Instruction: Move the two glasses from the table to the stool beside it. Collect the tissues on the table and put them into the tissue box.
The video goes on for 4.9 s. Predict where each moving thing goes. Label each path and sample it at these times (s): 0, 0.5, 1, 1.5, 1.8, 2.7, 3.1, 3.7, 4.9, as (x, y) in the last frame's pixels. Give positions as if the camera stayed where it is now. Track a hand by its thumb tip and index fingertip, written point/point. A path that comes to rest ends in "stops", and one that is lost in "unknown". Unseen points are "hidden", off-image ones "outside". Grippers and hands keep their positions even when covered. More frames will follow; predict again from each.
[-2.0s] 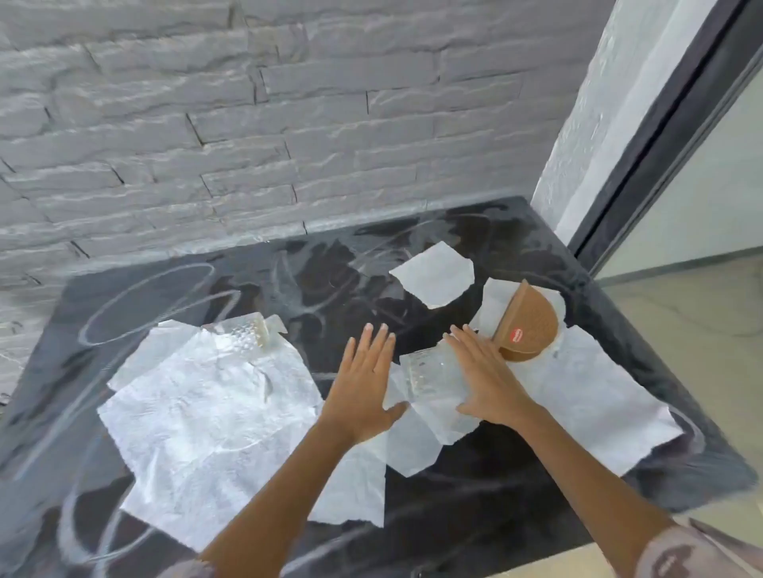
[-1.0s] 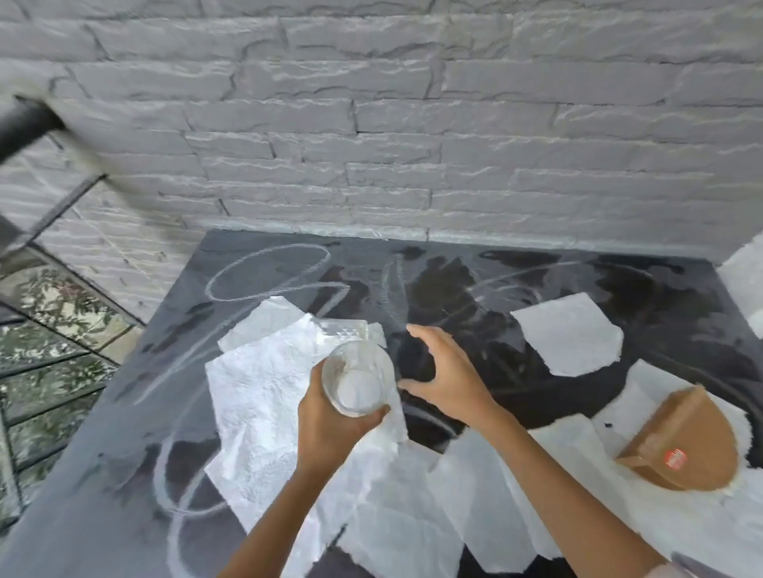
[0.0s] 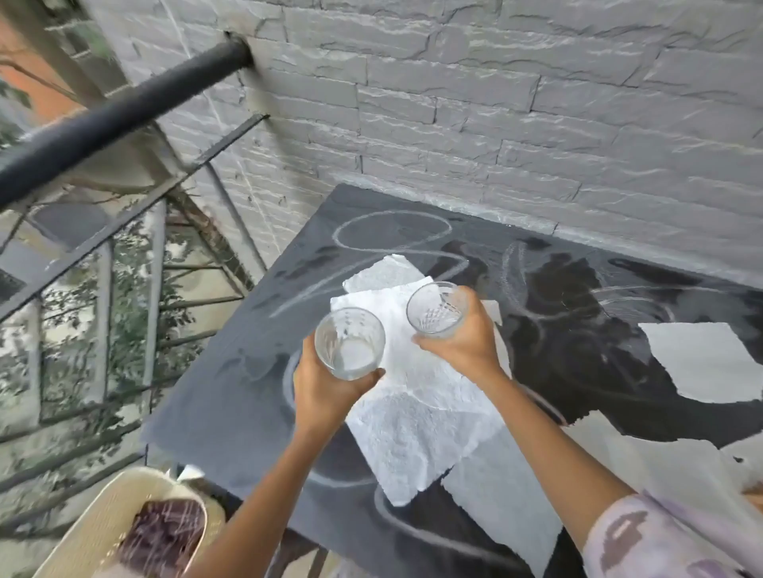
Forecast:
clear drinking glass: (349, 343) outside outside outside outside outside hidden hidden hidden
patterned clear drinking glass: (436, 310) (270, 529) outside outside outside outside outside hidden hidden
left hand: (385, 371)/(333, 330) outside outside outside outside outside outside outside outside
right hand: (413, 339)/(446, 291) outside/(266, 496) outside outside outside outside (8, 569)/outside outside outside

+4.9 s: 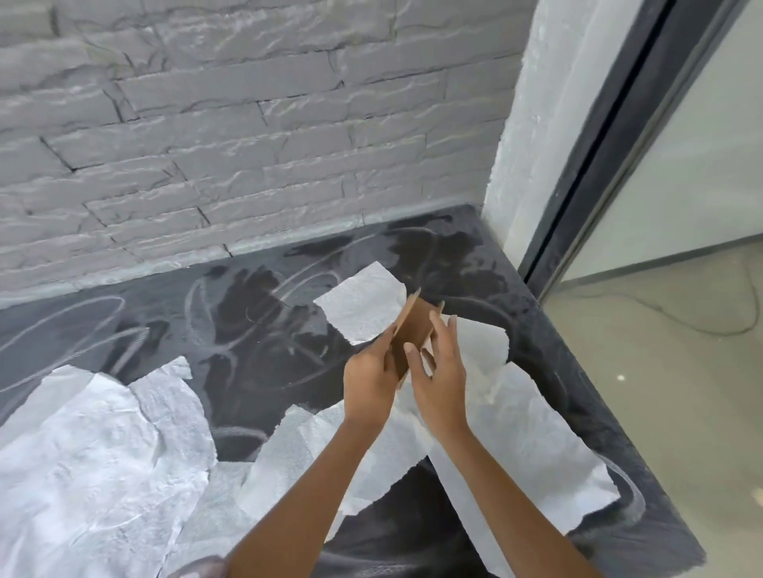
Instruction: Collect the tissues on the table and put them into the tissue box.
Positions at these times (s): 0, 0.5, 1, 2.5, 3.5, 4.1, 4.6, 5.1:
brown tissue holder: (411, 333) (275, 354) stops
bunch of white tissues: (361, 303) (361, 303) (361, 303) (337, 409) (327, 406) (322, 426) (313, 417) (296, 454)
small white tissue: (479, 343) (479, 343) (479, 343) (463, 336) (339, 400) hidden hidden hidden
small white tissue: hidden (418, 386) (418, 386) (418, 386) (418, 386) (398, 401) (304, 405) hidden
small white tissue: (381, 453) (381, 453) (381, 453) (381, 453) (381, 453) (381, 453) (381, 453) (365, 430)
left hand: (382, 343)/(389, 321) (265, 377)/(275, 354) (243, 378)/(224, 356) (312, 411)/(321, 398) (299, 405)/(320, 395) (276, 424)/(291, 413) (261, 415)/(300, 404) (244, 470)/(255, 454)
right hand: (400, 340)/(423, 308) (284, 362)/(286, 329) (346, 347)/(353, 328) (426, 359)/(429, 376) (343, 389)/(334, 393) (439, 368)/(442, 371) (311, 434)/(304, 428) (382, 399)/(399, 389)

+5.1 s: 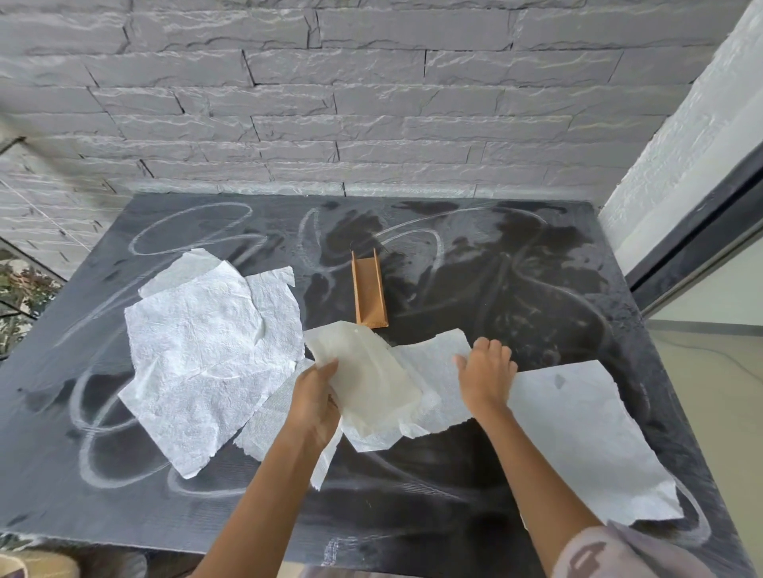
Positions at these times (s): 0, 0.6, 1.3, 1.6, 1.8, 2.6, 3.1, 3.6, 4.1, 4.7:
bunch of white tissues: (366, 377) (332, 377) (286, 375) (262, 391) (259, 391) (205, 395) (186, 397) (112, 388) (79, 385) (65, 346)
small white tissue: (435, 375) (387, 311) hidden hidden hidden hidden hidden hidden hidden hidden
small white tissue: (376, 434) (376, 434) (379, 392) (373, 379) (336, 357) hidden hidden hidden hidden hidden
white tissue: (274, 427) (274, 427) (274, 427) (274, 427) (274, 427) (307, 415) (240, 338) hidden hidden hidden
large white tissue: (193, 322) (193, 322) (193, 322) (193, 322) (193, 322) (193, 322) (193, 322) (203, 304) (230, 320) (133, 319)
left hand: (339, 363)/(350, 353) (301, 362)/(316, 354) (252, 368)/(267, 361) (241, 375)/(254, 371) (235, 373)/(250, 372) (182, 395)/(198, 388) (161, 385)/(184, 379) (79, 389)/(101, 380) (54, 383)/(70, 376) (43, 332)/(99, 348)
right hand: (460, 353)/(476, 350) (399, 322)/(402, 327) (395, 375)/(412, 363) (413, 375)/(415, 378) (356, 372)/(355, 369) (343, 397)/(355, 398) (240, 362)/(243, 351) (187, 349)/(194, 337) (258, 319)/(268, 318) (49, 393)/(53, 391)

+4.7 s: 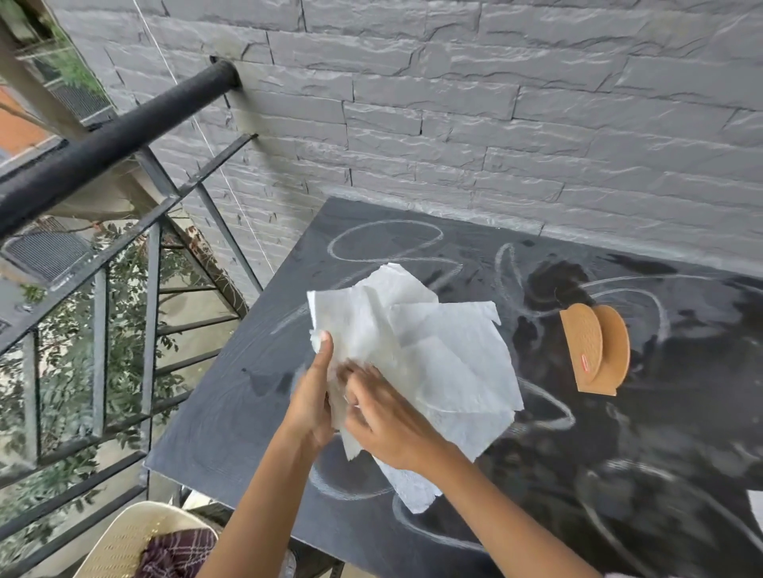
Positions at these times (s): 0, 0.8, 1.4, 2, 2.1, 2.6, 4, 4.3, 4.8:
bunch of white tissues: (355, 358) (356, 356) (364, 322) (363, 347) (361, 349) (363, 344) (357, 405) (391, 403) (540, 445)
white tissue: (459, 352) (444, 349) (372, 302) hidden hidden hidden hidden hidden hidden
small white tissue: (397, 286) (397, 286) (397, 286) (389, 290) (393, 284) (374, 320) hidden hidden hidden
large white tissue: (447, 447) (447, 447) (447, 447) (447, 447) (447, 447) (447, 447) (379, 393) hidden hidden
left hand: (336, 339)/(371, 362) (338, 344)/(347, 346) (349, 320)/(367, 331) (334, 338)/(346, 346) (330, 340)/(344, 346) (328, 336)/(362, 347) (338, 398)/(361, 409) (401, 388)/(412, 405) (544, 423)/(555, 429)
right hand: (346, 404)/(351, 402) (491, 341)/(490, 345) (365, 346)/(361, 313) (425, 298)/(433, 297) (424, 289)/(426, 292) (374, 379)/(364, 352) (354, 446)/(344, 405) (396, 455)/(405, 441) (590, 424)/(571, 408)

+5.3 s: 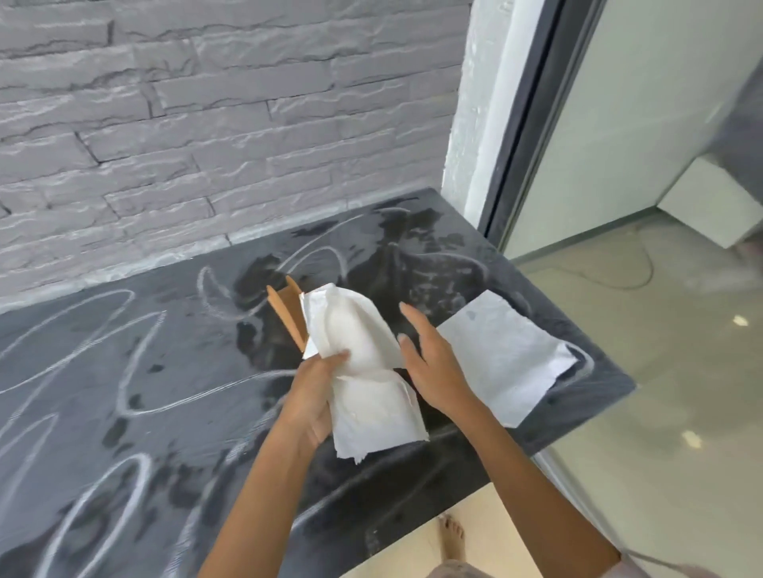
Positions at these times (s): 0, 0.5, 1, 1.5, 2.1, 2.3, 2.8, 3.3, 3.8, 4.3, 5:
bunch of white tissues: (361, 372) (407, 348) (418, 347) (403, 332) (342, 340) (318, 344) (290, 386) (255, 381) (234, 372) (253, 365) (247, 344)
large white tissue: (507, 355) (510, 342) (480, 299) (403, 322) hidden hidden hidden hidden hidden hidden hidden
left hand: (353, 355)/(360, 346) (388, 336)/(395, 331) (386, 333)/(394, 328) (349, 319)/(388, 312) (318, 329)/(330, 321) (280, 341)/(293, 330) (251, 381)/(252, 368) (197, 378)/(177, 372) (166, 386)/(167, 359) (188, 369)/(188, 358) (194, 325)/(184, 317)
right hand: (399, 335)/(398, 304) (477, 367)/(469, 374) (492, 280)/(479, 297) (371, 345)/(363, 317) (385, 305)/(372, 337) (373, 308)/(353, 341) (326, 369)/(316, 361) (288, 372)/(289, 339) (274, 369)/(312, 275) (291, 358)/(290, 299) (291, 329)/(304, 326)

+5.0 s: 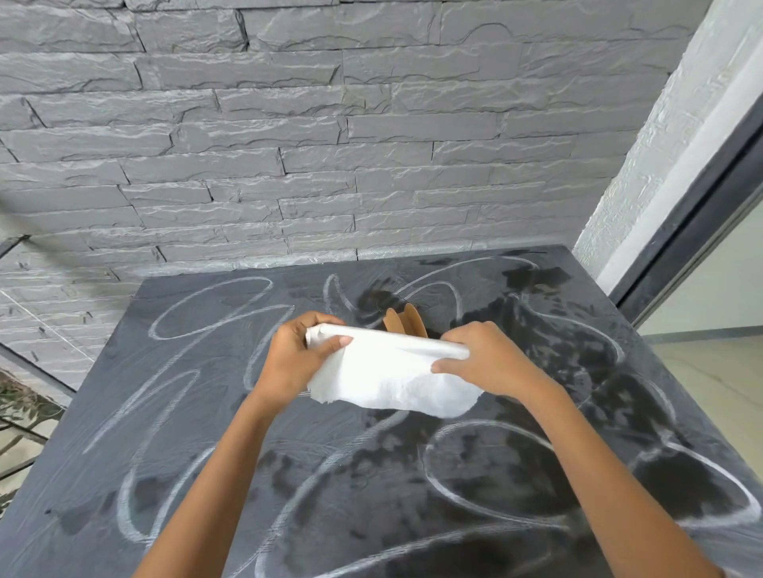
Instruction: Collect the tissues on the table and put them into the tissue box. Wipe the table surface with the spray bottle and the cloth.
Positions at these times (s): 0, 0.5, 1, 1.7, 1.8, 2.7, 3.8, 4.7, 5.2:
brown tissue holder: (405, 321) (405, 321) (405, 321) (405, 321) (405, 321) (373, 329) outside outside hidden
bunch of white tissues: (391, 369) (419, 329) (411, 323) (416, 351) (416, 347) (381, 345) outside outside outside
left hand: (348, 338)/(346, 329) (372, 302)/(371, 294) (389, 284)/(385, 281) (383, 295)/(382, 299) (377, 293)/(369, 301) (339, 326)/(364, 314) outside outside outside
right hand: (431, 366)/(449, 369) (452, 325)/(461, 320) (445, 327)/(441, 323) (425, 367)/(432, 357) (420, 360)/(435, 345) (368, 339)/(375, 343) outside outside outside

